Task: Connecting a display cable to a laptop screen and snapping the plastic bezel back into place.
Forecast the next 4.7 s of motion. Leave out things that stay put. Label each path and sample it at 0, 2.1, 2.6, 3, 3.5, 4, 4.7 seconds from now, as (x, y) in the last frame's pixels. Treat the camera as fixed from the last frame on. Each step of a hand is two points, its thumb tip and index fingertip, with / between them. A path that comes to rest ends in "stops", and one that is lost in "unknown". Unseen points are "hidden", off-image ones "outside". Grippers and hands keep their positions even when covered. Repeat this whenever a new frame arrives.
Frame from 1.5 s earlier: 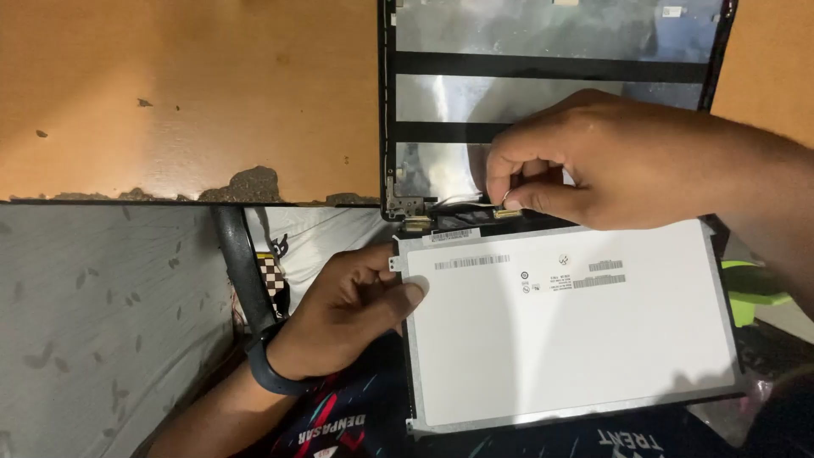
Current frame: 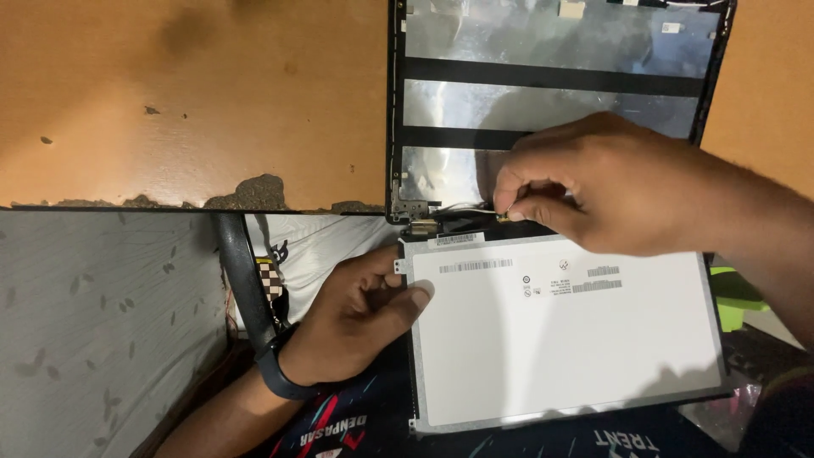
laptop LCD screen panel: (565, 328) (634, 306) (637, 93) (645, 51) (642, 66) (647, 71) (656, 70)
display cable with connector: (466, 212) (465, 235) (465, 235) (465, 235) (474, 238) (473, 240) (486, 230)
left hand: (428, 291)/(402, 304) (417, 267)/(438, 264) (421, 264)/(447, 261) (472, 254)/(440, 198) (459, 239)/(466, 220) (461, 244)/(466, 227) (504, 250)/(480, 196)

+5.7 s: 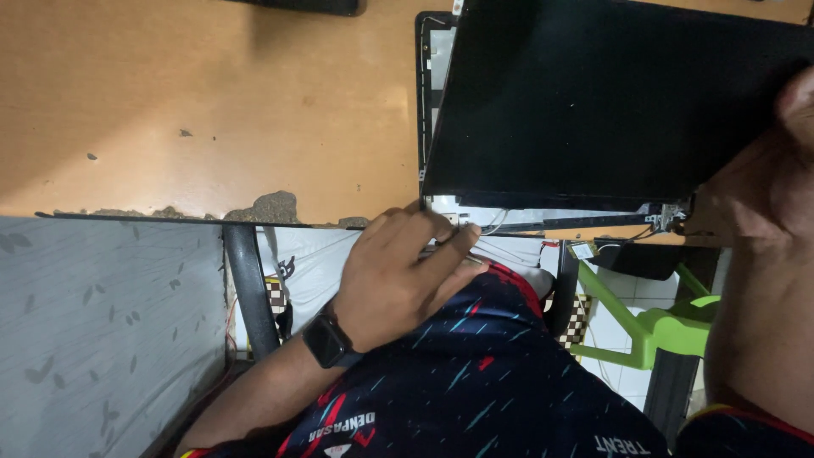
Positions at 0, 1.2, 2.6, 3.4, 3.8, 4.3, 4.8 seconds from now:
left hand: (486, 266)/(469, 232) (484, 258)/(466, 230) (478, 261)/(470, 229) (471, 261)/(465, 237) (463, 258)/(459, 235) (469, 248)/(454, 236) (466, 248)/(455, 237)
right hand: (779, 91)/(761, 34) (781, 86)/(777, 102) (785, 95)/(772, 60) (788, 110)/(769, 72) (790, 113)/(769, 74) (791, 112)/(767, 71) (784, 112)/(773, 74)

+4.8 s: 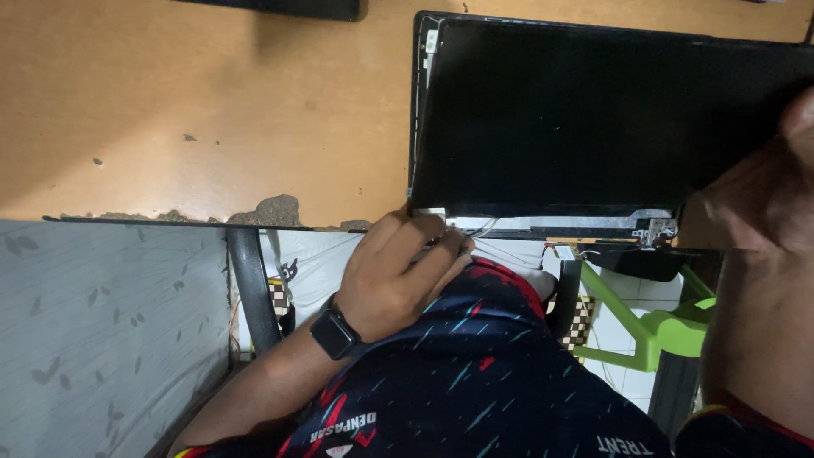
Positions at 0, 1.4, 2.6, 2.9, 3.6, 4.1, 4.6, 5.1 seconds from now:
laptop LCD screen panel: (598, 122) (586, 113) (586, 113) (583, 111) (583, 107) (581, 103) stops
right hand: (784, 116)/(773, 77) (770, 102)/(735, 76) (769, 97)/(757, 87) (769, 99)/(737, 95) (761, 92)/(730, 66) (757, 83)/(731, 68) (744, 81)/(723, 34) (743, 80)/(721, 43)

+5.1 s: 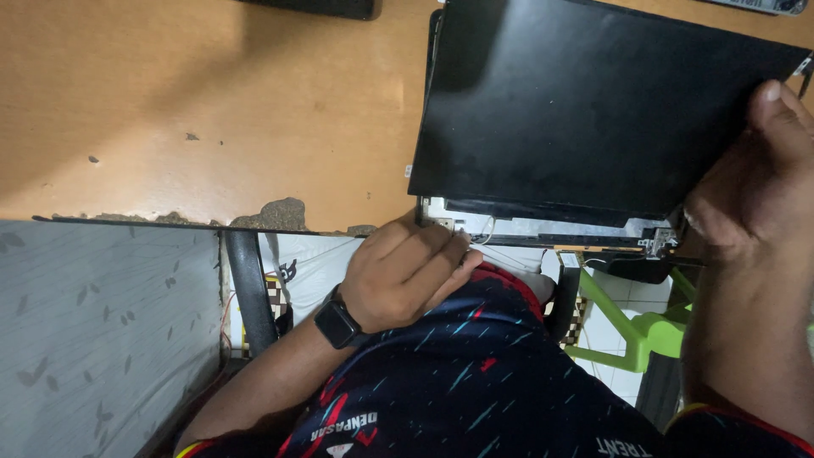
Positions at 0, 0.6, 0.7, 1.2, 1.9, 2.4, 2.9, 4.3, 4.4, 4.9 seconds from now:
right hand: (758, 93)/(735, 54) (754, 94)/(736, 61) (753, 96)/(729, 58) (760, 98)/(748, 88) (751, 107)/(732, 83) (750, 111)/(726, 82) (746, 115)/(724, 80) (740, 120)/(724, 80) stops

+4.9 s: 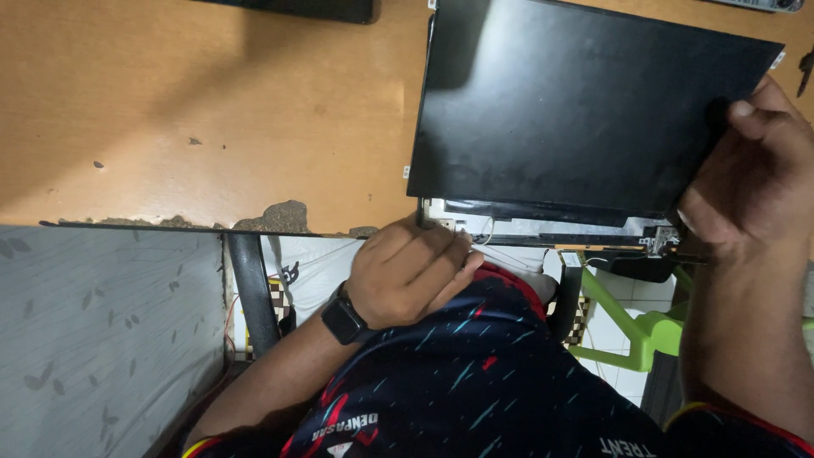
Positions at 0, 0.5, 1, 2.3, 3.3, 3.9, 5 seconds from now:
right hand: (736, 118)/(721, 76) (735, 113)/(717, 67) (737, 115)/(723, 76) (734, 121)/(718, 77) (730, 118)/(719, 80) (732, 119)/(724, 81) (733, 116)/(753, 122)

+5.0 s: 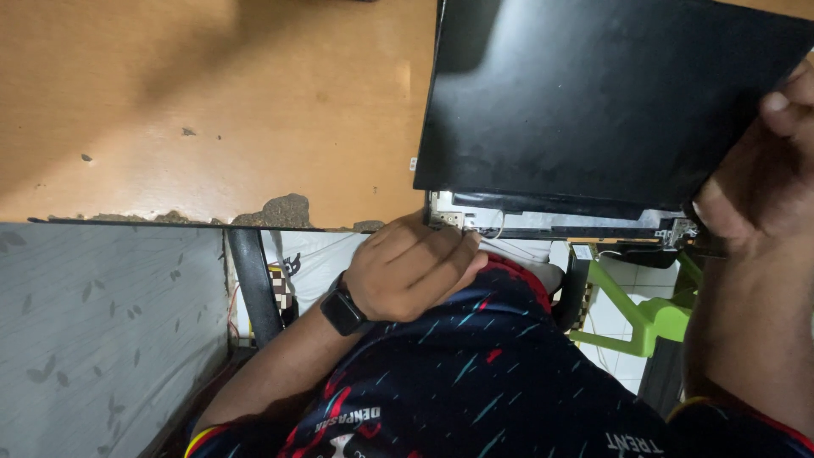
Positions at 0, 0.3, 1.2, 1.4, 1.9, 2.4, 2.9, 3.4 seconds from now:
display cable with connector: (485, 238) (485, 238) (477, 241) (476, 242) (469, 250) stops
left hand: (485, 249)/(472, 242) (486, 249)/(473, 243) (485, 255)/(475, 249) (479, 254)/(475, 251) (463, 270)/(456, 248) (460, 261)/(466, 239) (477, 270)/(471, 245) (487, 270)/(471, 249)
right hand: (763, 104)/(784, 111) (765, 105)/(781, 76) (765, 105)/(780, 58) (765, 104)/(778, 66) (769, 105)/(768, 74) (767, 107)/(754, 59) stops

